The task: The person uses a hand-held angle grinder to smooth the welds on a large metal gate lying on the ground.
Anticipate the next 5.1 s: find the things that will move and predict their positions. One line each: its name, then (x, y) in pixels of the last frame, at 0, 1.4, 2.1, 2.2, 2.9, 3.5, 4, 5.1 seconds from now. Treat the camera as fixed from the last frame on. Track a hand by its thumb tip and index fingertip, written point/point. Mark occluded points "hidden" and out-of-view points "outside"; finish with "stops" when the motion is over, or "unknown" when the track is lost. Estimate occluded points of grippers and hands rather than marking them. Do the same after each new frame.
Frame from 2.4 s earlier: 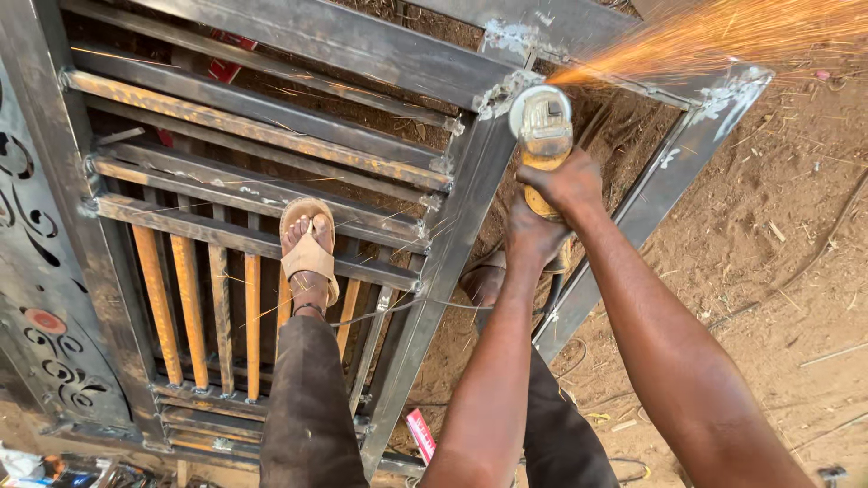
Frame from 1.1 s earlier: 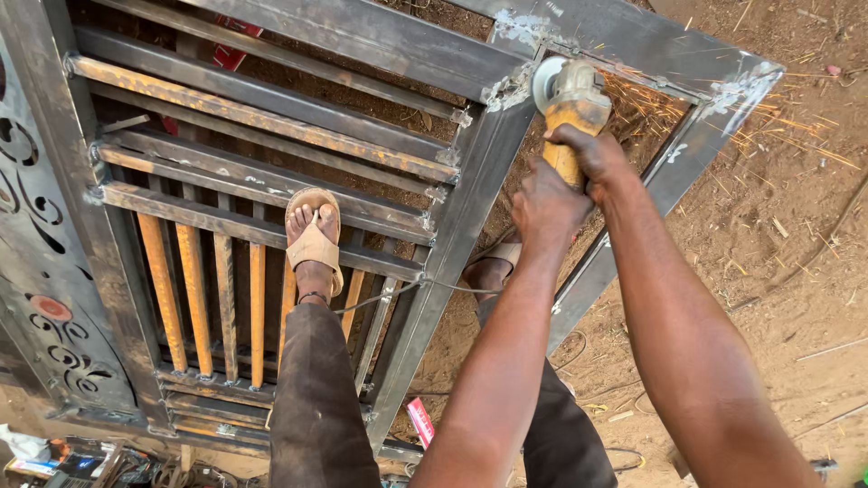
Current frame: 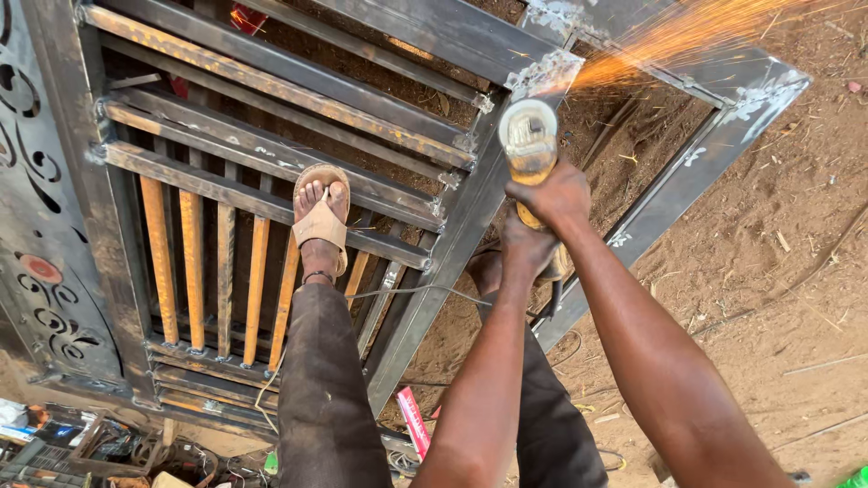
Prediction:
yellow angle grinder: (530, 160) (482, 222) (488, 205) (480, 201) (463, 269) (467, 220) (463, 219) (473, 250)
left hand: (574, 223)/(529, 192) (528, 251)/(519, 238) (615, 283)/(575, 241) (581, 311)/(548, 271) (542, 340)/(514, 336) (513, 176)/(498, 203) (497, 177)/(492, 198) (501, 258)/(505, 263)
right hand: (508, 187)/(546, 169) (470, 257)/(499, 224) (488, 248)/(482, 212) (493, 224)/(483, 205) (476, 294)/(464, 254) (486, 246)/(452, 225) (483, 236)/(450, 216) (503, 254)/(481, 232)

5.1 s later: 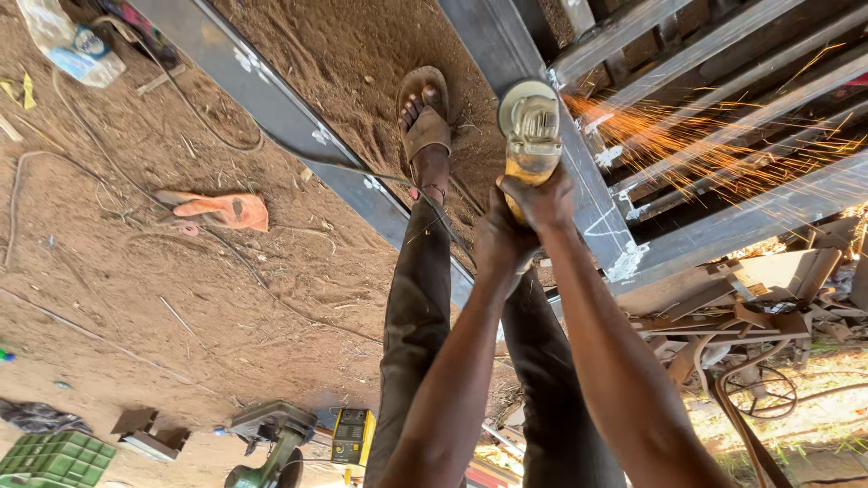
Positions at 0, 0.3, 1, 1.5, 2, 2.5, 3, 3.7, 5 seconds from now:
left hand: (558, 228)/(507, 191) (552, 230)/(501, 189) (547, 234)/(501, 187) (551, 226)/(501, 184) (554, 230)/(496, 187) (557, 229)/(504, 185) (562, 233)/(508, 190) (561, 238)/(501, 191) (527, 241)/(489, 185)
right hand: (504, 180)/(531, 156) (503, 177)/(526, 159) (507, 179)/(532, 159) (499, 180)/(524, 155) (497, 179)/(524, 148) (503, 175)/(527, 153) (508, 182)/(532, 159) (507, 184)/(530, 161) (498, 170)/(520, 172)

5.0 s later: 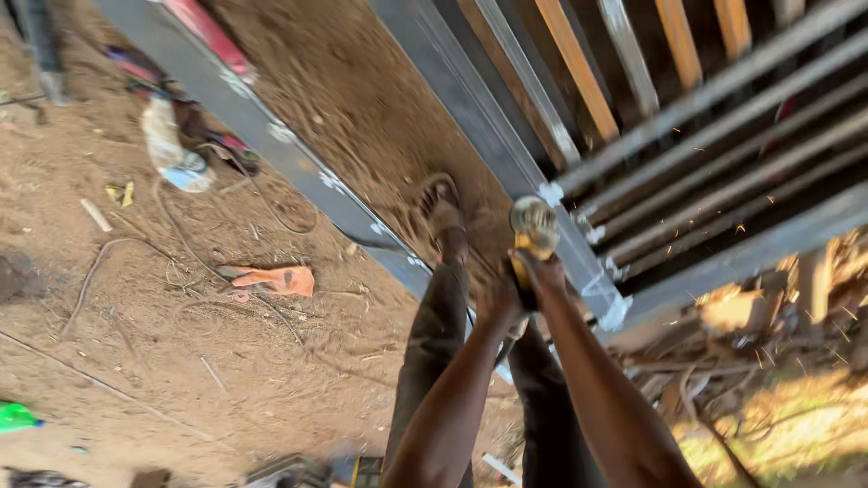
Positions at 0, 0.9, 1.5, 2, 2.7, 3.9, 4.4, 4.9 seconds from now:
yellow angle grinder: (532, 241) outside outside outside outside outside outside outside
left hand: (539, 304)/(507, 261) outside outside outside outside outside outside outside
right hand: (513, 250)/(528, 248) outside outside outside outside outside outside outside

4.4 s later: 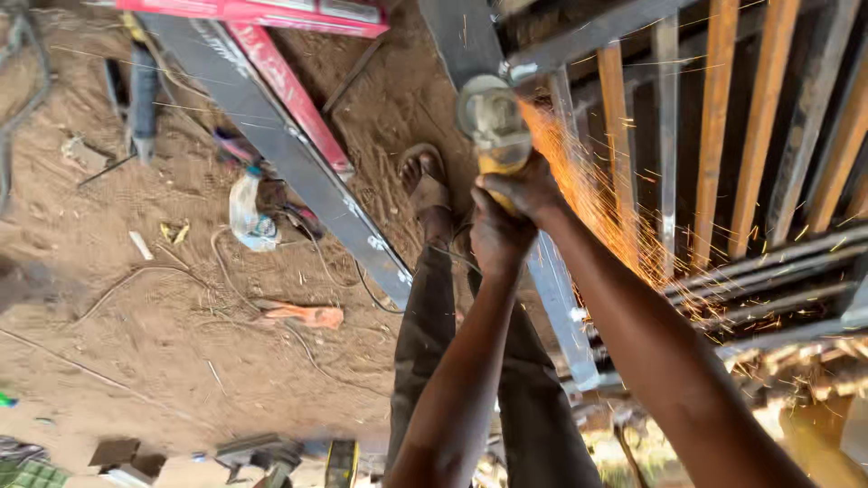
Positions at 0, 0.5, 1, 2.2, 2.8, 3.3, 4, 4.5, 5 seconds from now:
yellow angle grinder: (499, 145) (518, 151) (496, 152) (499, 141) (492, 125) (480, 127) (500, 146) (500, 159) (532, 18)
left hand: (532, 202)/(483, 183) (538, 215)/(495, 195) (525, 213)/(479, 197) (527, 206)/(482, 189) (532, 191)/(480, 170) (536, 187)/(481, 174) (541, 209)/(493, 195) (542, 226)/(490, 205) (578, 92)/(522, 59)
right hand: (486, 175)/(500, 149) (492, 185)/(512, 152) (470, 190)/(500, 163) (474, 182)/(488, 152) (466, 163)/(491, 127) (465, 168)/(477, 136) (483, 183)/(496, 150) (481, 192)/(493, 169) (506, 60)/(547, 20)

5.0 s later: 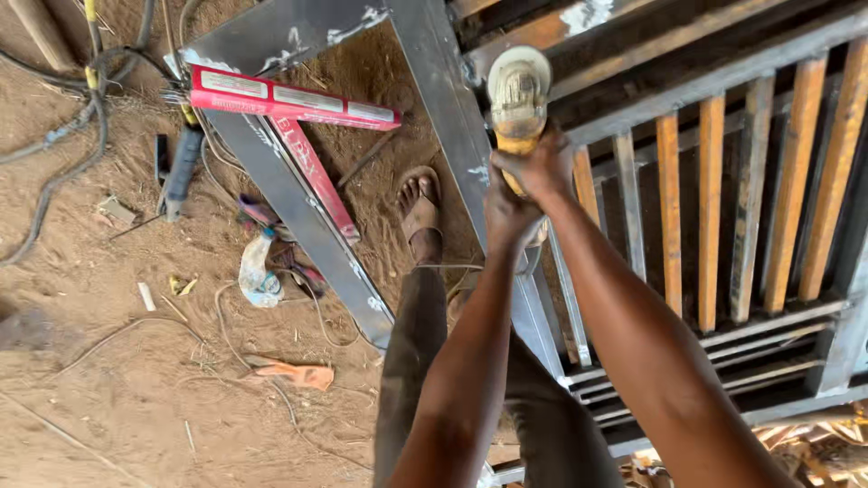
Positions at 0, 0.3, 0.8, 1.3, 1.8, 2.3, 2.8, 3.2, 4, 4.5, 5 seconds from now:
yellow angle grinder: (518, 122) (512, 109) (512, 100) (512, 89) (508, 80) (497, 81) (496, 90) (502, 95) (506, 100) (507, 95) (517, 86)
left hand: (554, 181)/(509, 152) (539, 175)/(491, 146) (543, 156)/(488, 128) (546, 151)/(498, 127) (540, 146)/(491, 116) (531, 149)/(484, 120) (530, 156)/(484, 122) (542, 162)/(493, 130) (546, 168)/(500, 135) (542, 160)/(494, 127) (541, 155)/(491, 121)
right hand: (496, 151)/(530, 123) (474, 143)/(504, 114) (484, 131)/(507, 105) (489, 123)/(508, 97) (483, 110)/(518, 86) (471, 117)/(500, 93) (476, 118)/(515, 87) (483, 128)/(511, 101) (485, 130)/(512, 97) (487, 126)/(514, 98) (487, 118)/(513, 89)

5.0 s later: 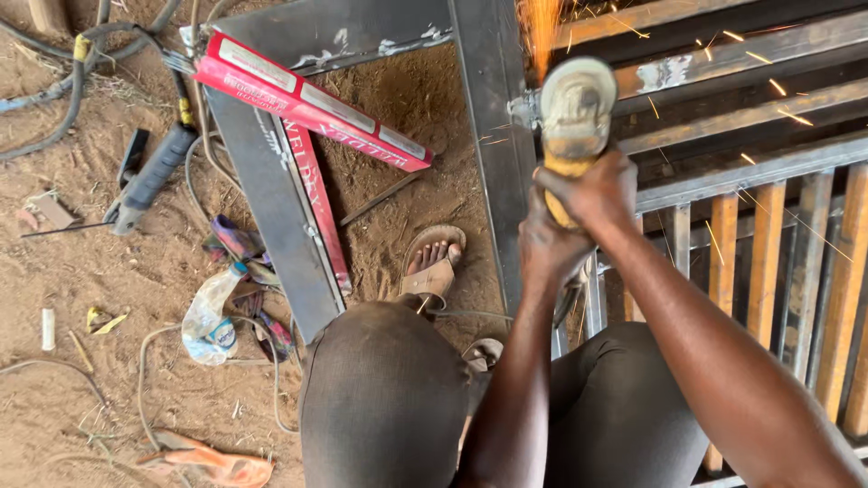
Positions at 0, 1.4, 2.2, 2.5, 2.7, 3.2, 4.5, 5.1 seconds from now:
left hand: (600, 217)/(536, 177) (597, 216)/(549, 174) (599, 208)/(536, 168) (599, 211)/(535, 166) (602, 211)/(534, 172) (603, 207)/(555, 179) (607, 227)/(538, 187) (602, 218)/(535, 172)
right hand: (533, 172)/(562, 148) (532, 166)/(559, 148) (531, 165)/(553, 143) (534, 162)/(550, 137) (536, 165)/(554, 141) (539, 156)/(555, 137) (541, 179)/(563, 157) (536, 170)/(556, 152)

